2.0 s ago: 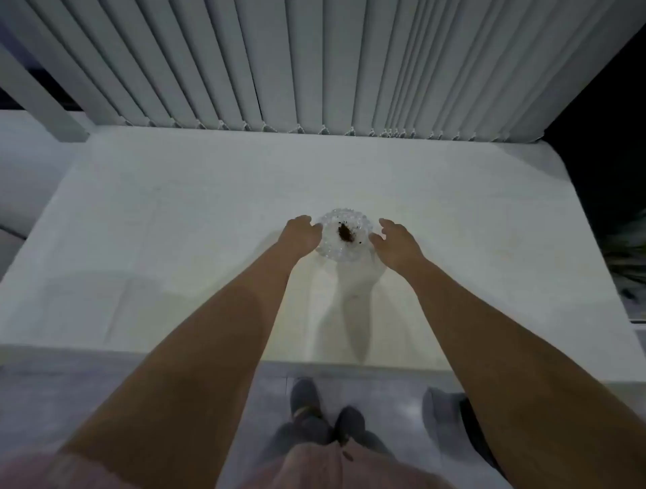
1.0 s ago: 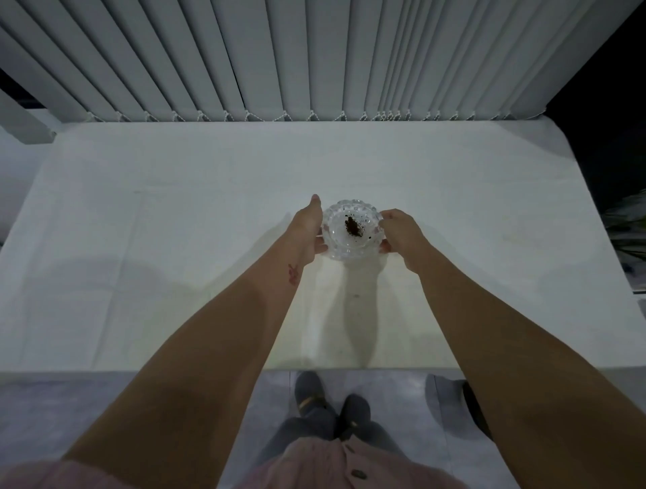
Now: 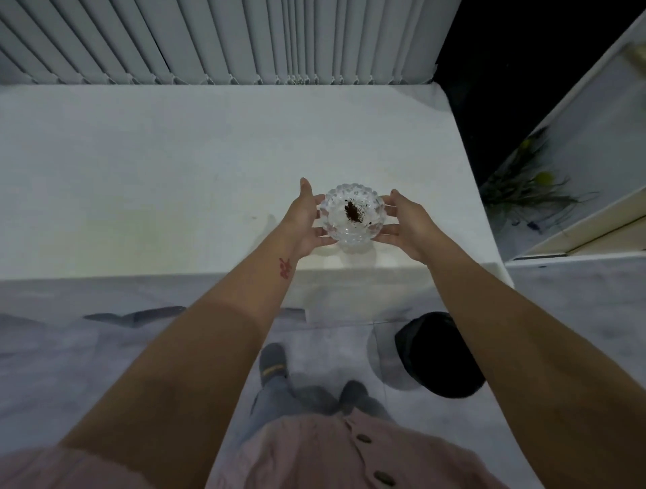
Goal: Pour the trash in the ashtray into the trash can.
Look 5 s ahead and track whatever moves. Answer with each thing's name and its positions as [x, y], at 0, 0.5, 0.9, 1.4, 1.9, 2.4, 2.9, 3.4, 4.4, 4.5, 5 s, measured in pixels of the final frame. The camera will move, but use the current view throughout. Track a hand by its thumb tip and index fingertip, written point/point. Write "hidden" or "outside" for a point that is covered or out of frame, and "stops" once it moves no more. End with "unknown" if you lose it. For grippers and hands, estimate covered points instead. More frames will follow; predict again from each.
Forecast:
clear glass ashtray: [352, 214] [415, 255] [508, 304] [548, 360] [502, 372] [452, 354] [451, 354] [457, 356] [448, 351] stops
left hand: [308, 180]/[331, 201] [376, 217]/[388, 237] [475, 276]/[479, 289] [540, 348]/[529, 345] [492, 366]/[487, 362] [443, 352]/[438, 346] [440, 350]/[441, 344] [448, 348]/[449, 342] [419, 357]/[406, 341] [419, 356]/[406, 341] [414, 354]/[404, 339]
right hand: [386, 198]/[376, 201] [454, 245]/[432, 250] [537, 293]/[517, 295] [571, 355]/[558, 355] [517, 366]/[510, 365] [471, 348]/[459, 346] [466, 339]/[445, 350] [469, 344]/[445, 353] [440, 364]/[451, 336] stops

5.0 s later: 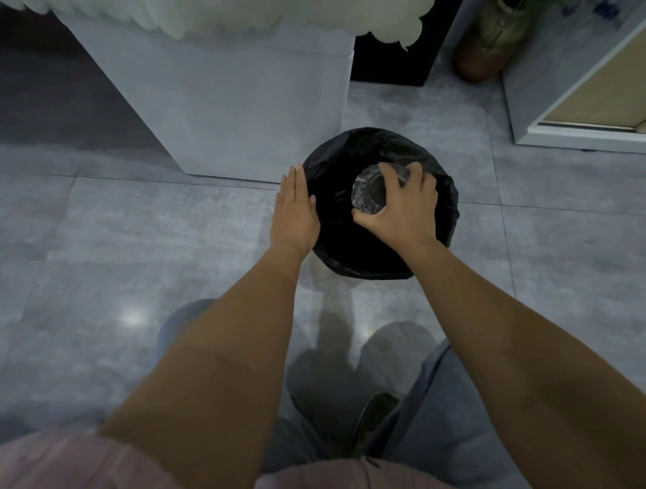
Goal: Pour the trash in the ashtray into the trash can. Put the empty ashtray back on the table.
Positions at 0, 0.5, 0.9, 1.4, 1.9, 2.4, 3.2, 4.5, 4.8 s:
clear glass ashtray: [378, 189] [381, 184] [378, 193] [390, 185] [393, 189] [385, 190] [399, 141] hidden hidden
left hand: [308, 195]/[295, 166] [308, 194]/[294, 165] [306, 197]/[297, 164] [308, 194]/[295, 164] [342, 181]/[330, 162] [357, 184]/[355, 180] [358, 104]/[371, 116] unknown
right hand: [353, 211]/[385, 166] [353, 205]/[388, 163] [356, 217]/[386, 176] [372, 181]/[392, 172] [423, 160]/[378, 177] [425, 172]/[395, 178] [450, 110]/[421, 135] unknown

